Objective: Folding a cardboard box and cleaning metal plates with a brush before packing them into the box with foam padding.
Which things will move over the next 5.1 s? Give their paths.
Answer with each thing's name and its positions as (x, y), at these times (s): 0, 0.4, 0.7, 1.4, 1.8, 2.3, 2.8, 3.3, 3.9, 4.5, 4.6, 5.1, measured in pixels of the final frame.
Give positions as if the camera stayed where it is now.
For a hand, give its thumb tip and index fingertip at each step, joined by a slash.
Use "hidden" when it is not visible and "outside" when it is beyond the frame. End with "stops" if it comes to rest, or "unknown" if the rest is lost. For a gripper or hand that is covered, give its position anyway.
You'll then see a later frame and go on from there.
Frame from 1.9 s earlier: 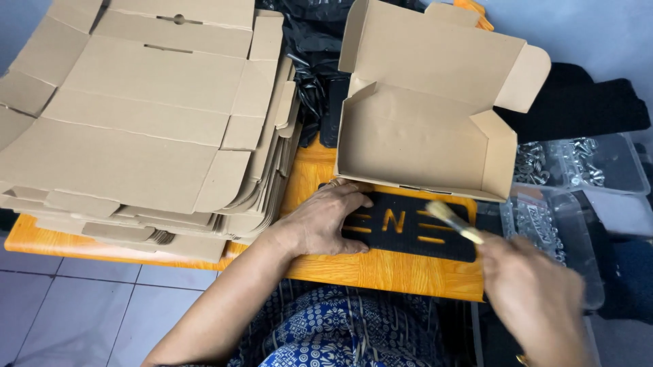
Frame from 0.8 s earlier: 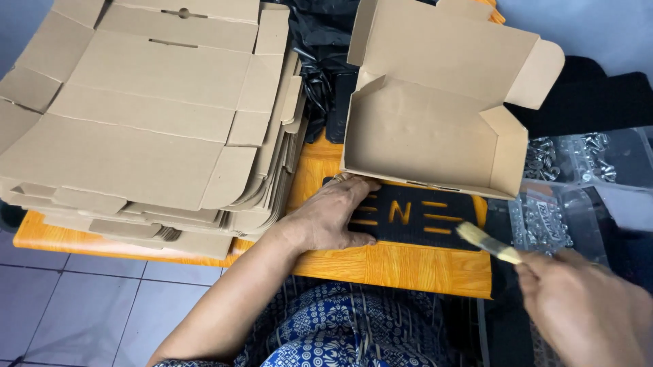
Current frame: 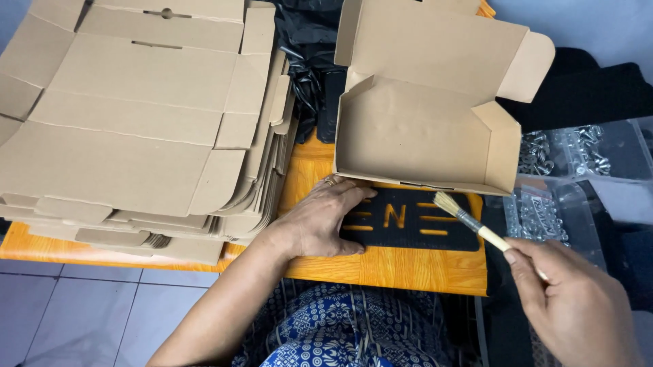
orange-tipped paintbrush: (490, 236) (384, 268) (427, 225) (407, 236) (433, 230) (518, 240) (501, 249) (437, 244) (382, 234) (414, 222) (479, 207) (494, 227)
right hand: (514, 260)/(510, 240) (401, 295)/(401, 273) (439, 247)/(446, 248) (429, 256)/(419, 230) (462, 266)/(446, 230) (516, 236)/(526, 236) (494, 247)/(503, 246) (457, 255)/(449, 246) (387, 248)/(380, 231) (423, 235)/(416, 221) (480, 216)/(483, 207) (506, 233)/(504, 224)

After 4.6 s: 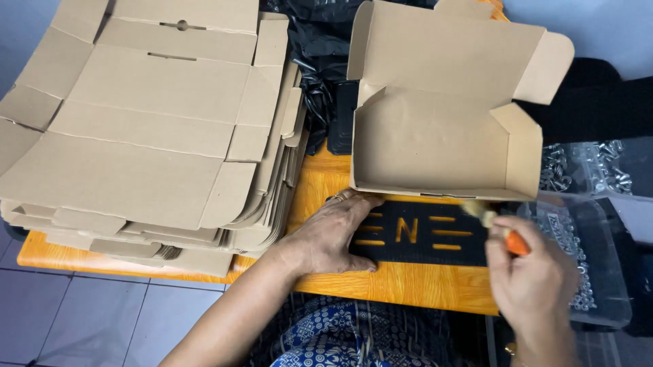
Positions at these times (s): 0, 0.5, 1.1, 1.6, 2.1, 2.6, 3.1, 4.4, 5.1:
orange-tipped paintbrush: (495, 223) (510, 245) (498, 254) (419, 234) (376, 258) (412, 261) (437, 267) (453, 313) (493, 299)
black slotted metal plate with N cutout: (407, 231) (408, 230) (410, 228) (405, 231) (410, 226) (411, 227) (410, 226) (426, 224) (411, 263)
left hand: (374, 272)/(382, 201) (374, 270)/(381, 203) (376, 278)/(384, 198) (369, 275)/(383, 191) (369, 270)/(381, 191) (369, 273)/(381, 193) (371, 273)/(383, 205) (376, 233)/(392, 223) (356, 285)/(390, 224)
right hand: (496, 233)/(499, 223) (523, 252)/(521, 243) (505, 260)/(505, 251) (422, 248)/(420, 232) (377, 270)/(370, 253) (423, 271)/(412, 258) (450, 287)/(440, 270) (475, 358)/(478, 336) (508, 306)/(501, 298)

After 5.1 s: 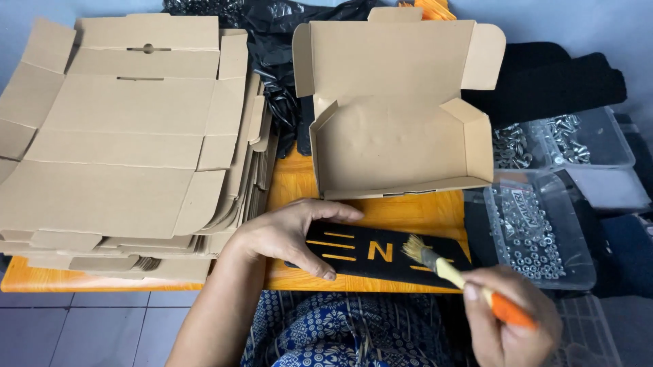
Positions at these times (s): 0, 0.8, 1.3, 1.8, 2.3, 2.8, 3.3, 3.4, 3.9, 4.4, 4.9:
orange-tipped paintbrush: (459, 278) (448, 252) (433, 250) (441, 247) (432, 208) (482, 228) (542, 252) (600, 244) (527, 249) (516, 257) (496, 272)
black slotted metal plate with N cutout: (380, 252) (371, 216) (387, 208) (373, 218) (372, 212) (356, 221) (360, 224) (360, 221) (377, 194) (401, 210) (428, 244)
left hand: (327, 278)/(359, 218) (332, 258)/(305, 187) (335, 217)/(305, 180) (318, 217)/(316, 185) (312, 223)/(316, 191) (290, 202)/(298, 194) (281, 199)/(309, 176) (276, 198)/(307, 173) (295, 193)/(311, 166) (313, 206)/(324, 189) (238, 177)/(304, 154)
right hand: (472, 283)/(467, 276) (463, 256)/(464, 246) (437, 258)/(448, 252) (465, 238)/(463, 228) (455, 205)/(453, 194) (503, 214)/(506, 219) (570, 242)/(569, 235) (649, 262)/(642, 247) (538, 288)/(548, 256) (498, 224)/(484, 199) (541, 294)/(527, 282)

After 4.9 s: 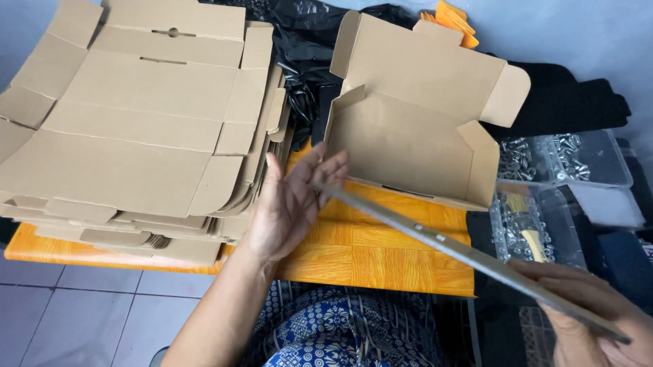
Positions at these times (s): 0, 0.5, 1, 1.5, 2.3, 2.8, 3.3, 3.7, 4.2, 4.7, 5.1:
black slotted metal plate with N cutout: (439, 240) (476, 180) (524, 165) (444, 199) (397, 212) (394, 213) (395, 214) (395, 213) (397, 214) (397, 214) (396, 219)
open cardboard box: (418, 112) (418, 112) (409, 119) (403, 158) (394, 175) (396, 170) (398, 169) (397, 169) (397, 170) (397, 170) (393, 176)
left hand: (266, 158)/(326, 144) (324, 169)/(329, 147) (341, 192)/(330, 192) (329, 244)/(314, 240) (376, 281)/(360, 188) (375, 284)/(365, 197) (369, 262)/(353, 212) (366, 272)/(356, 213) (327, 192)/(316, 176) (324, 182)/(331, 183) (341, 201)/(337, 186)
right hand: (548, 291)/(534, 280) (585, 233)/(598, 215) (625, 241)/(601, 222) (529, 218)/(547, 176) (458, 218)/(473, 200) (443, 205)/(434, 186) (431, 210)/(426, 193) (430, 211)/(422, 189) (431, 214)/(415, 189) stops

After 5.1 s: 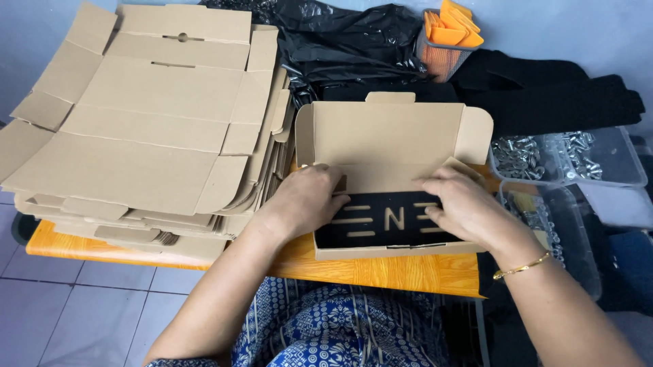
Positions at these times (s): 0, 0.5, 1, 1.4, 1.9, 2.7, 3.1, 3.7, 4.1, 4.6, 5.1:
black slotted metal plate with N cutout: (394, 219) (384, 196) stops
open cardboard box: (392, 175) (394, 174) (369, 172) (370, 174) (370, 174) (372, 170) (372, 170) (372, 170) (371, 170) (373, 158) (373, 155)
black foam pad: (556, 106) (556, 106) (556, 106) (556, 106) (556, 106) (556, 106) (554, 99) (554, 92) (579, 55) (601, 69) (585, 148)
left hand: (339, 201)/(336, 186) (308, 194)/(335, 180) (312, 175)/(323, 164) (366, 201)/(346, 199) (354, 201)/(340, 201) (380, 177)/(378, 153) (414, 158)/(415, 145) (407, 175)/(408, 159) (382, 273)/(388, 216) (362, 229)/(372, 233) (360, 231)/(378, 224)
right hand: (430, 212)/(414, 190) (481, 183)/(488, 174) (440, 207)/(439, 185) (447, 204)/(444, 181) (419, 198)/(422, 182) (540, 134)/(537, 120) (511, 130)/(514, 100) (521, 123)/(512, 111) (623, 58)/(617, 38) outside (629, 158)/(633, 133)

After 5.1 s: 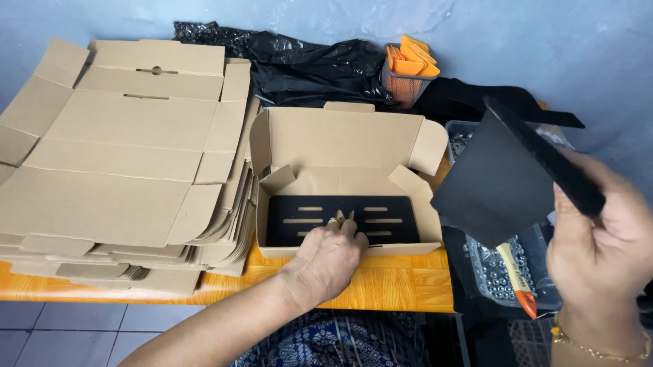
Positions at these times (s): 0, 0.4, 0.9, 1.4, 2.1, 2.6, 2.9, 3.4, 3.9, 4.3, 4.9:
orange-tipped paintbrush: (507, 259) (507, 259) (507, 259) (507, 259) (507, 259) (507, 259) (507, 259) (504, 253) (531, 241) (539, 263) (409, 248)
open cardboard box: (345, 179) (344, 179) (343, 181) (343, 182) (344, 181) (362, 145) (353, 146) (347, 148) (348, 137) stops
black foam pad: (512, 171) (426, 289) (384, 282) (381, 276) (374, 278) (374, 278) (374, 278) (376, 265) (380, 252) (386, 252) (366, 241)
left hand: (336, 255)/(353, 246) (363, 269)/(356, 244) (374, 241)/(348, 249) (365, 262)/(355, 261) (364, 266)/(359, 272) (360, 241)/(358, 248) (354, 234)/(350, 238) (343, 239)/(348, 245) (344, 238)/(370, 216) (352, 239)/(371, 230) (353, 274)/(363, 238)
right hand: (559, 176)/(560, 154) (480, 315)/(453, 281) (410, 310)/(378, 285) (385, 322)/(376, 275) (424, 217)/(429, 208) (445, 203)/(454, 192) (430, 189)/(441, 177) (511, 271)/(533, 268) (545, 269)/(555, 253) (567, 277)/(571, 260) (425, 254)/(427, 245)

